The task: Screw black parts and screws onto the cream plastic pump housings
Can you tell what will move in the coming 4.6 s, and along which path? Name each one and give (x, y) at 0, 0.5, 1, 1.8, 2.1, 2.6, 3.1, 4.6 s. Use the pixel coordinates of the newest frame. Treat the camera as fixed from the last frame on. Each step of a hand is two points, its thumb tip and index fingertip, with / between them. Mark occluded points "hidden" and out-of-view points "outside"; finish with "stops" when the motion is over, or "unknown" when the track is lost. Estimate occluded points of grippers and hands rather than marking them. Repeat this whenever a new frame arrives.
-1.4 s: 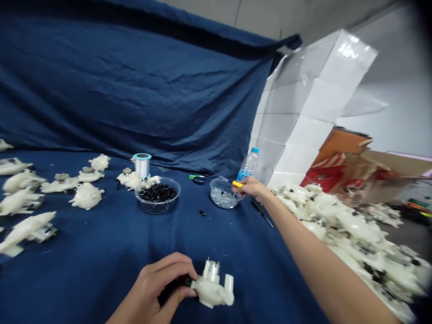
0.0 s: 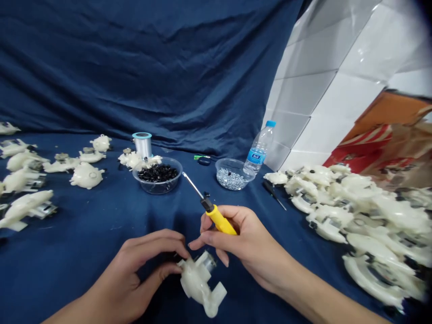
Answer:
cream plastic pump housing with motor: (198, 283) (200, 281) (195, 282) (192, 283) (193, 282) (192, 282) (192, 283) (175, 270)
yellow-handled screwdriver: (213, 212) (215, 212) (209, 216) (204, 232) (205, 234) (204, 238) (204, 234) (227, 251)
small black plastic part: (182, 259) (179, 254) (175, 258) (172, 259) (174, 260) (174, 260) (174, 258) (157, 262)
small silver screw: hidden hidden (184, 242) (179, 255) (180, 256) hidden hidden (168, 260)
left hand: (177, 259)/(191, 259) (187, 256)/(180, 249) (188, 268)/(183, 255) (187, 265)/(173, 258) (182, 259)/(174, 260) (184, 264)/(172, 263) (187, 269)/(175, 258) (159, 262)/(162, 256)
right hand: (196, 239)/(203, 232) (189, 243)/(205, 235) (181, 248)/(202, 243) (178, 259)/(195, 256) (178, 262)/(192, 257) (178, 257)/(192, 262) (179, 256)/(194, 258) (242, 252)/(229, 241)

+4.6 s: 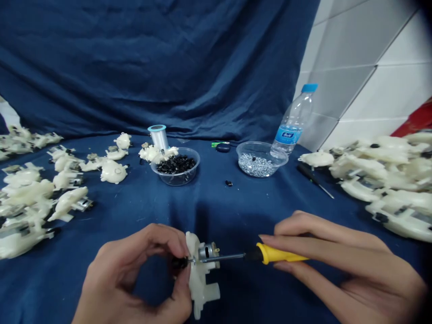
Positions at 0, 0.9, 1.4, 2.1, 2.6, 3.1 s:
small black plastic part: (180, 264) (182, 269) (182, 265) (184, 265) (186, 272) (186, 271)
small silver screw: (192, 262) (194, 267) (193, 263) (195, 264) (197, 271) (197, 271)
left hand: (183, 263)/(183, 259) (185, 267)/(188, 265) (181, 264)/(193, 258) stops
right hand: (283, 255)/(264, 243) (281, 259)/(262, 248) (273, 255)/(268, 245) (278, 247)/(280, 239) (282, 246)/(281, 238) (286, 253)/(285, 239)

